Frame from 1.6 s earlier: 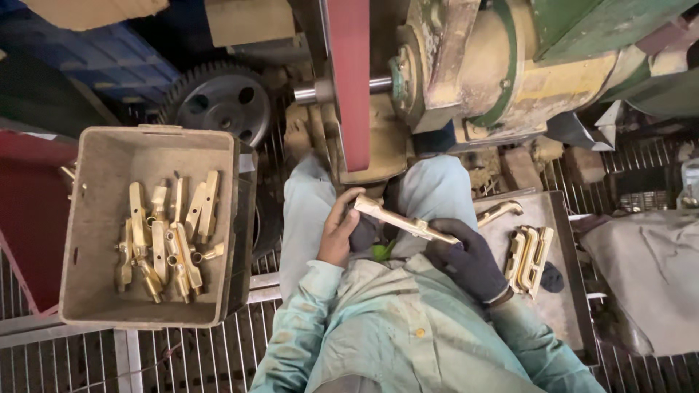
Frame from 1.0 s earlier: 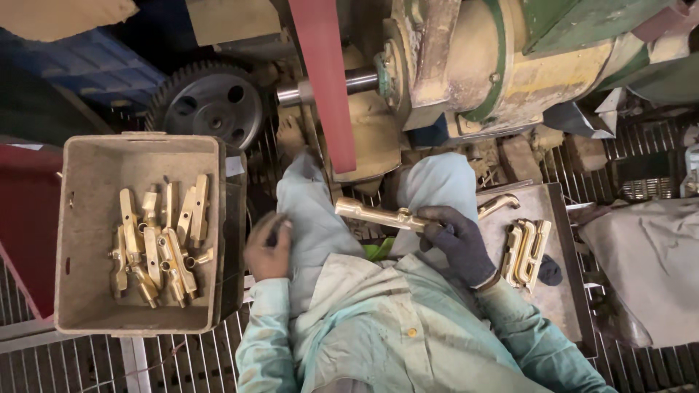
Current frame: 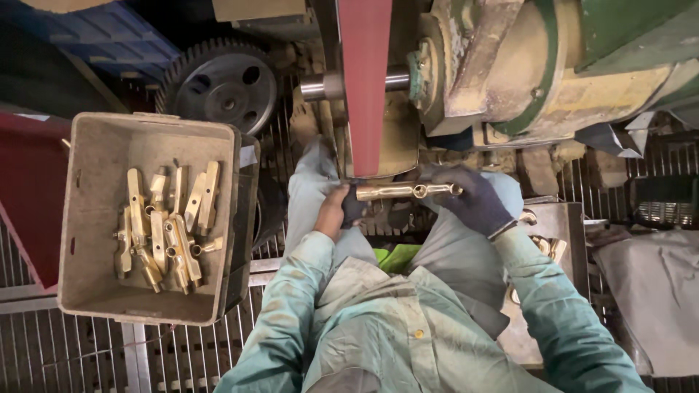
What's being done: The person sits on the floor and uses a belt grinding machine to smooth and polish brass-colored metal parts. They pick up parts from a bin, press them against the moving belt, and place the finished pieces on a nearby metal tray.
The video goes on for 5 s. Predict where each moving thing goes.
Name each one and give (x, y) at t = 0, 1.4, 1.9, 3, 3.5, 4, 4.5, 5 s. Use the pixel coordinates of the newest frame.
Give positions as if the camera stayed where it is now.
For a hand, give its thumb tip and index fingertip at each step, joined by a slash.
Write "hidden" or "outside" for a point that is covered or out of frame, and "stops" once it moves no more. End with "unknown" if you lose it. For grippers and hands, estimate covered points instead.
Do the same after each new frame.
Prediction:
long brass faucet spout: (406, 191) (400, 187) (395, 184) (397, 184) (394, 183) (364, 220) (318, 216) (322, 219)
dark gray cloth pad: (352, 206) (364, 207) (357, 207) (357, 206) (359, 206) (314, 244) (274, 246) (280, 256)
left hand: (344, 185)/(361, 191) (353, 192)/(359, 190) (345, 184)/(349, 184) (349, 183)/(362, 186) (348, 187)/(352, 185) (325, 233)/(320, 216) (290, 236)/(283, 224) (297, 248)/(287, 235)
right hand: (436, 201)/(438, 180) (441, 193)/(425, 177) (425, 182)/(422, 168) (432, 179)/(427, 167) (432, 179)/(421, 174) (408, 219)/(399, 204) (371, 202)/(358, 194) (364, 195)/(350, 195)

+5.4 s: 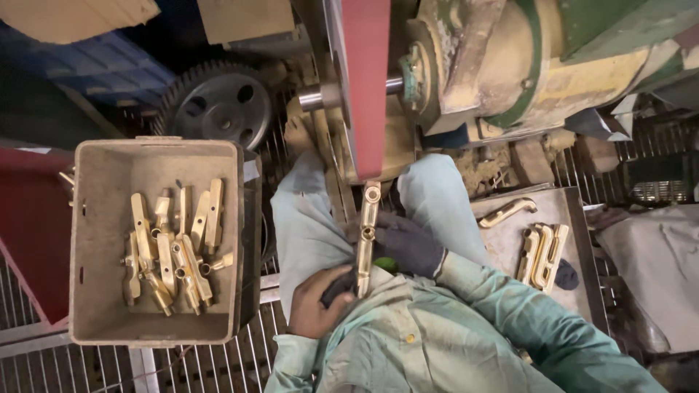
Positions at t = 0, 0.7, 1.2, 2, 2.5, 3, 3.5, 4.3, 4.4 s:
long brass faucet spout: (367, 238) (422, 222) (400, 211) (397, 193) (413, 205) (409, 222) (398, 227) (391, 231) (388, 231)
dark gray cloth pad: (339, 289) (308, 260) (373, 221) (375, 203) (374, 202) (370, 209) (375, 228) (371, 213) (371, 213)
left hand: (351, 294)/(344, 268) (326, 271)/(315, 245) (390, 225)/(386, 200) (384, 199)/(377, 190) (380, 194)/(380, 193) (375, 198)/(376, 195) (397, 230)/(396, 208) (372, 192)/(381, 182) (372, 190)/(383, 183)
right hand: (378, 233)/(360, 226) (411, 243)/(410, 236) (410, 224)/(409, 202) (403, 204)/(402, 190) (400, 208)/(407, 211) (393, 216)/(393, 222) (395, 251)/(403, 230) (389, 248)/(385, 219) (386, 246)/(383, 211)

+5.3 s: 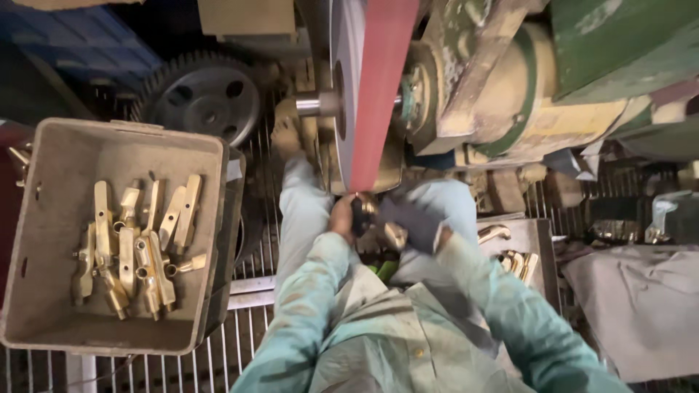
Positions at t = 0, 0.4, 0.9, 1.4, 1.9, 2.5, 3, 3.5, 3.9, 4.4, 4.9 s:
long brass faucet spout: (380, 222) (389, 246) (397, 249) (387, 215) (385, 201) (371, 199) (381, 202) (396, 249) (398, 257) (390, 245) (389, 217)
dark gray cloth pad: (359, 216) (360, 234) (359, 231) (356, 214) (357, 205) (352, 209) (353, 207) (350, 239) (343, 226) (347, 223) (354, 210)
left hand: (355, 195)/(363, 198) (363, 218)/(372, 204) (360, 211)/(367, 197) (353, 192)/(364, 192) (351, 186)/(360, 188) (343, 187)/(352, 192) (343, 187)/(355, 188) (342, 226)/(348, 206) (341, 222)/(352, 207) (346, 192)/(356, 201) (346, 189)/(352, 187)
right hand: (388, 232)/(379, 227) (403, 297)/(394, 265) (409, 298)/(411, 259) (397, 240)/(403, 220) (386, 209)/(395, 197) (374, 199)/(377, 202) (393, 218)/(392, 212) (426, 281)/(428, 252) (443, 272)/(412, 264) (405, 288)/(412, 254) (399, 241)/(405, 225)

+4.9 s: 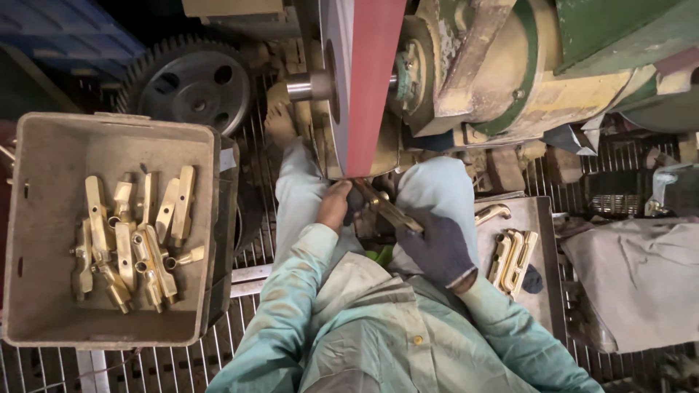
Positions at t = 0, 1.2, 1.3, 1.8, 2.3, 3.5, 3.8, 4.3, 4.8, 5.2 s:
long brass faucet spout: (389, 209) (368, 192) (368, 191) (380, 197) (400, 253) (382, 243) (381, 237) stops
dark gray cloth pad: (354, 203) (351, 203) (350, 200) (350, 198) (347, 243) (335, 233) stops
left hand: (345, 182)/(351, 180) (338, 182)/(347, 183) (338, 180)/(347, 181) (338, 180)/(344, 172) (329, 229)/(348, 208) (349, 233)/(339, 208) (345, 228)/(336, 210) (324, 213)/(333, 206) (319, 214)/(335, 203) (325, 212)/(342, 203)
right hand: (400, 231)/(406, 216) (372, 184)/(372, 189) (371, 184)/(371, 190) (394, 216)/(396, 207) (432, 285)/(432, 257) (415, 273)/(415, 248) (413, 263)/(414, 235) (411, 257)/(412, 231) (409, 259)/(411, 233) (413, 251)/(408, 237)

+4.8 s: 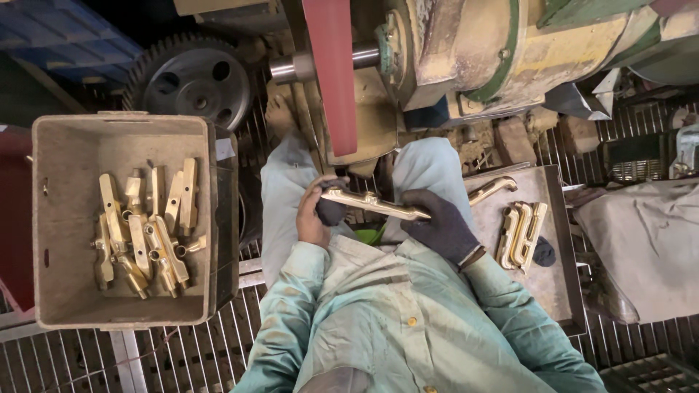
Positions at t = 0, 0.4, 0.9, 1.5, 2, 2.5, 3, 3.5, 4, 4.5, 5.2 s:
long brass faucet spout: (376, 205) (378, 201) (387, 195) (388, 201) (396, 201) (390, 198) (390, 201) (391, 197) (391, 196) (390, 200) (393, 204)
left hand: (316, 188)/(332, 177) (322, 184)/(338, 176) (338, 193)/(343, 183) (346, 199)/(346, 188) (351, 195)/(351, 186) (339, 195)/(343, 190) (339, 196)/(344, 193) (341, 196)/(346, 187) (339, 194)/(348, 187) (337, 195)/(348, 194) (345, 207)/(346, 193)
right hand: (406, 225)/(406, 200) (409, 218)/(405, 205) (448, 185)/(417, 192) (431, 204)/(413, 200) (453, 187)/(425, 190) (457, 176)/(423, 180) stops

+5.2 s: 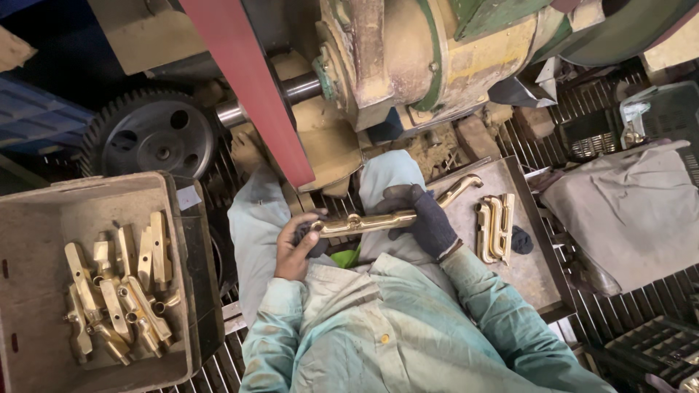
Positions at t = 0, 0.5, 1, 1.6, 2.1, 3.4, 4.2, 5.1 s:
long brass faucet spout: (363, 223) (362, 223) (348, 222) (333, 228) (336, 225) (439, 165) (492, 232) (487, 226)
left hand: (317, 233)/(316, 218) (314, 232)/(317, 213) (314, 231)/(310, 206) (292, 227)/(293, 201) (271, 218)/(295, 204) (296, 225)/(305, 211) (302, 225)/(309, 213) (309, 226)/(314, 217)
right hand: (419, 190)/(390, 194) (416, 192)/(390, 196) (387, 214)/(375, 207) (367, 247)/(359, 221) (369, 243)/(367, 225) (429, 203)/(429, 200) (476, 243)/(479, 247) (441, 258)/(440, 257)

